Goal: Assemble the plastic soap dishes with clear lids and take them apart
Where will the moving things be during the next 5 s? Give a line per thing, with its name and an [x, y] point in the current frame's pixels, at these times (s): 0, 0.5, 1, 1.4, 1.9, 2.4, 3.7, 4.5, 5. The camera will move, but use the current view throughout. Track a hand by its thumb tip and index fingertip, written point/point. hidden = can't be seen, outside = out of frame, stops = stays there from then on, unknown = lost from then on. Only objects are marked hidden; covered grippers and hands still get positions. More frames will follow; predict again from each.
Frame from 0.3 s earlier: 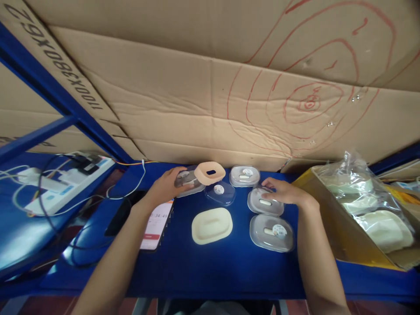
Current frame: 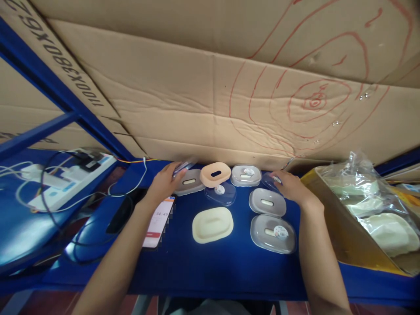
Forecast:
gray slotted soap tray: [190, 182] [192, 182] [191, 176] [190, 171] [192, 178] [191, 182] [187, 174] [185, 177] [185, 177]
gray slotted soap tray: [267, 202] [262, 201] [263, 199] [267, 196] [280, 188] [285, 195] stops
gray slotted soap tray: [273, 234] [273, 234] [273, 234] [273, 234] [273, 234] [273, 234] [273, 234] [268, 251] [236, 204]
clear lid with sticker: [183, 167] [170, 166] stops
clear lid with sticker: [247, 173] [247, 173] [247, 173] [247, 173] [247, 173] [246, 173] [259, 166] stops
clear lid with sticker: [275, 232] [275, 232] [275, 232] [275, 232] [275, 232] [275, 232] [275, 232] [270, 249] [236, 200]
left hand: [186, 171]/[183, 164] [194, 191]/[193, 183] [191, 179]/[190, 179] [188, 172]/[188, 171] [195, 179]/[196, 174] [228, 218]/[234, 212] [202, 190]/[201, 189] [256, 276]/[268, 245] [232, 208]/[224, 187]
right hand: [274, 185]/[267, 179] [256, 213]/[254, 199] [259, 208]/[256, 197] [261, 203]/[255, 196] [272, 187]/[272, 181] [251, 185]/[248, 167] [246, 188]/[239, 181] [276, 172]/[271, 166] [244, 199]/[239, 181]

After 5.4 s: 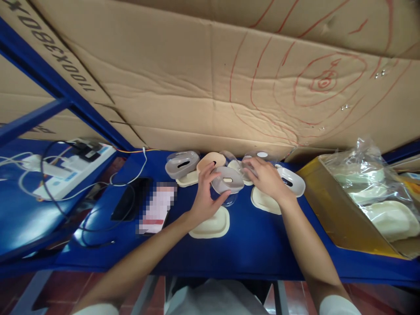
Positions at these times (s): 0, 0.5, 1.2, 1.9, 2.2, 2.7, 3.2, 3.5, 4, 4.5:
gray slotted soap tray: [227, 180] [224, 179] [227, 168] [236, 163] stops
cream soap dish base: [210, 223] [210, 223] [210, 223] [210, 223] [209, 226] [222, 217] [219, 217] [232, 225] stops
cream soap dish base: [227, 182] [223, 184] [225, 177] [215, 184] stops
left hand: [229, 191]/[221, 174] [225, 187]/[215, 170] [222, 186]/[216, 176] [211, 210]/[216, 195] [205, 237]/[216, 227] [219, 226]/[229, 218] [205, 235]/[212, 228] [221, 243]/[227, 226] [219, 207]/[215, 184] [208, 242]/[214, 226]
right hand: [246, 169]/[241, 165] [227, 187]/[221, 182] [234, 169]/[236, 171] [247, 162]/[247, 157] [249, 191]/[243, 190] [272, 212]/[269, 201] [275, 225]/[270, 216] [267, 221]/[267, 203] [248, 229]/[243, 213] [243, 172]/[239, 169]

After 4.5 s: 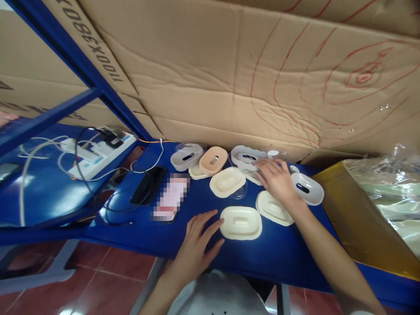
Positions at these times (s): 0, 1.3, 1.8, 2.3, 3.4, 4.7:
gray slotted soap tray: [272, 169] [272, 169] [272, 169] [272, 169] [272, 169] [301, 233]
gray slotted soap tray: [249, 158] [241, 223] [241, 224] [241, 225] [225, 216] [216, 215]
cream soap dish base: [241, 223] [241, 223] [241, 225] [241, 226] [225, 218] [216, 215]
cream soap dish base: [274, 208] [274, 208] [274, 208] [274, 208] [274, 207] [259, 228]
left hand: [216, 236]/[223, 221] [232, 239]/[229, 206] [229, 238]/[231, 213] [226, 237]/[230, 217] [216, 227]/[221, 210] [249, 253]/[258, 248]
right hand: [256, 171]/[252, 167] [250, 242]/[254, 209] [253, 241]/[250, 224] [253, 245]/[247, 232] [273, 204]/[271, 189] [312, 245]/[318, 222]

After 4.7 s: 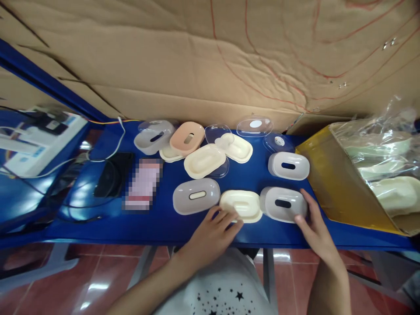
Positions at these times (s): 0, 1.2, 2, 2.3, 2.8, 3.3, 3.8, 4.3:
gray slotted soap tray: [283, 204] [289, 194] stops
gray slotted soap tray: [196, 196] [196, 196] [191, 203] [195, 202] [195, 202] [195, 203] [209, 198] [240, 188]
cream soap dish base: [241, 206] [233, 207] [181, 218] [181, 218] [181, 218] [181, 218] [181, 218] [258, 220]
clear lid with sticker: [219, 136] [205, 154] [187, 201] [191, 201] [191, 200] [192, 201] [207, 196] [239, 186]
left hand: [233, 229]/[241, 223] [206, 163]/[205, 162] [177, 223]/[159, 199] [180, 223]/[163, 199] [181, 222]/[170, 200] [185, 222]/[173, 199] [201, 215]/[190, 196] [226, 205]/[228, 184]
right hand: [293, 213]/[300, 192] [246, 206]/[268, 184] [211, 208]/[196, 187] [210, 209]/[199, 192] [210, 208]/[195, 192] [208, 213]/[195, 195] [226, 211]/[217, 187] [264, 214]/[271, 192]

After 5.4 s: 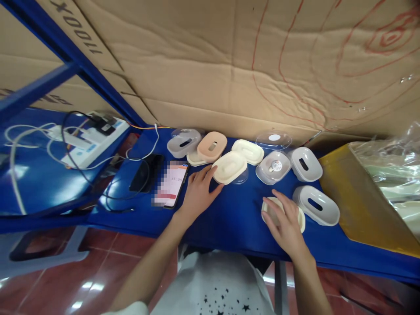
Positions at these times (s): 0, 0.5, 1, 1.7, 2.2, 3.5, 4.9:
peach slotted soap tray: [212, 146] [212, 146] [213, 145] [223, 209] [226, 212] [225, 214] [229, 212]
cream soap dish base: [230, 167] [226, 209] [223, 211] [223, 215] [225, 214] hidden hidden
clear lid with sticker: [238, 175] [238, 175] [238, 175] [238, 175] [238, 175] [224, 212] [228, 210]
left hand: [220, 183]/[217, 168] [213, 225]/[214, 208] [219, 163]/[207, 141] [211, 229]/[218, 208] [214, 228]/[223, 211] [221, 230]/[224, 207] [226, 230]/[230, 204]
right hand: [265, 212]/[263, 200] [255, 209]/[250, 195] [240, 208]/[235, 196] [242, 223]/[236, 206] [244, 227]/[236, 216] [241, 228]/[236, 217] [242, 225]/[237, 210]

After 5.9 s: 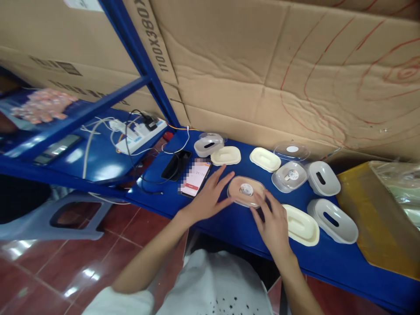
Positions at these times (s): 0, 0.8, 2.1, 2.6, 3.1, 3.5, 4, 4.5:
gray slotted soap tray: [209, 144] [211, 143] [247, 220] [251, 217] [250, 222] [250, 223] [250, 219] [249, 218]
cream soap dish base: [299, 225] [299, 225] [261, 224] [250, 221] [250, 223] [250, 224] [250, 219] [249, 218]
clear lid with sticker: [247, 190] [249, 182] stops
left hand: [233, 199]/[234, 174] [216, 153]/[207, 130] [243, 245]/[247, 205] [250, 241]/[254, 203] [245, 243]/[252, 210] [239, 236]/[249, 219] [227, 194]/[235, 179] [218, 152]/[218, 135]
right hand: [254, 208]/[255, 193] [258, 229]/[258, 213] [270, 239]/[271, 220] [262, 242]/[273, 221] [256, 242]/[255, 227] [260, 242]/[256, 227] [259, 238]/[256, 221] [264, 237]/[266, 219]

